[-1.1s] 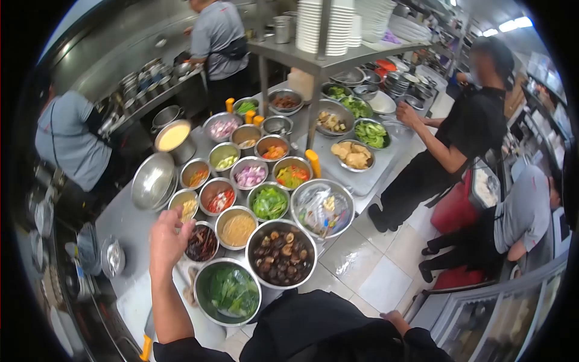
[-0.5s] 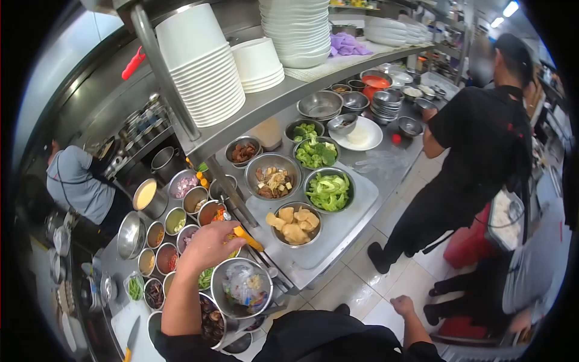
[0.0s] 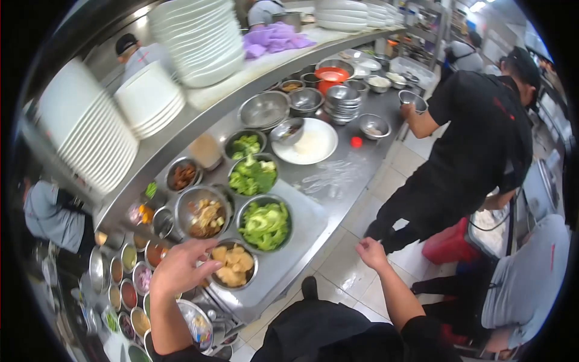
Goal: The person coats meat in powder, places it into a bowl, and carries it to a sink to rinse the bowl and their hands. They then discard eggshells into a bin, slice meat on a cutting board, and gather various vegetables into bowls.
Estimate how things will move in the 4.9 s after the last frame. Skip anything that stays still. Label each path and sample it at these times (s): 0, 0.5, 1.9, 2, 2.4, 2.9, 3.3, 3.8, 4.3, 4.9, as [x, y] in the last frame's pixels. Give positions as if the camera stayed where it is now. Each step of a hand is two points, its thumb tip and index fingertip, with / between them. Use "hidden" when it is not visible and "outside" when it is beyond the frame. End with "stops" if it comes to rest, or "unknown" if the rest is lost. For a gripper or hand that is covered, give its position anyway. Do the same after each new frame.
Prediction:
clear plastic glove: [331, 178] [331, 178] [191, 315] [188, 315] [180, 322] [191, 247] [194, 268] [161, 304] [185, 321] [169, 302]
small red bottle cap: [356, 142] [356, 142] [356, 142] [356, 142] [356, 142] [348, 153] [346, 156] [345, 157] [345, 157] hidden
left hand: [220, 265]/[214, 243] [296, 214]/[286, 199] [194, 328]/[189, 328] [195, 330]/[190, 331] [188, 331]/[174, 324] [197, 260]/[186, 265] [184, 274]/[172, 275] [158, 322]/[158, 324] [181, 331]/[179, 334] [154, 307]/[142, 310]
right hand: [357, 246]/[363, 243] [364, 177]/[368, 168] [253, 257]/[238, 239] [255, 256]/[242, 236] [341, 163]/[345, 149] [347, 155]/[346, 144] [343, 158]/[342, 147] [343, 158]/[341, 148] [343, 158]/[342, 147] [343, 158]/[344, 153]

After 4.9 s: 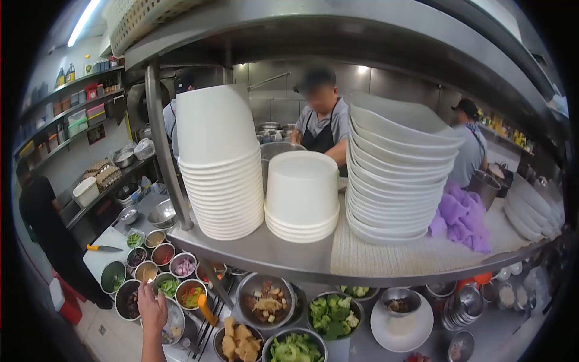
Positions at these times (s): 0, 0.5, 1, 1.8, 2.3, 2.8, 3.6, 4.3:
left hand: [159, 296]/[150, 285] [239, 298]/[226, 264] [259, 280]/[252, 254] unknown

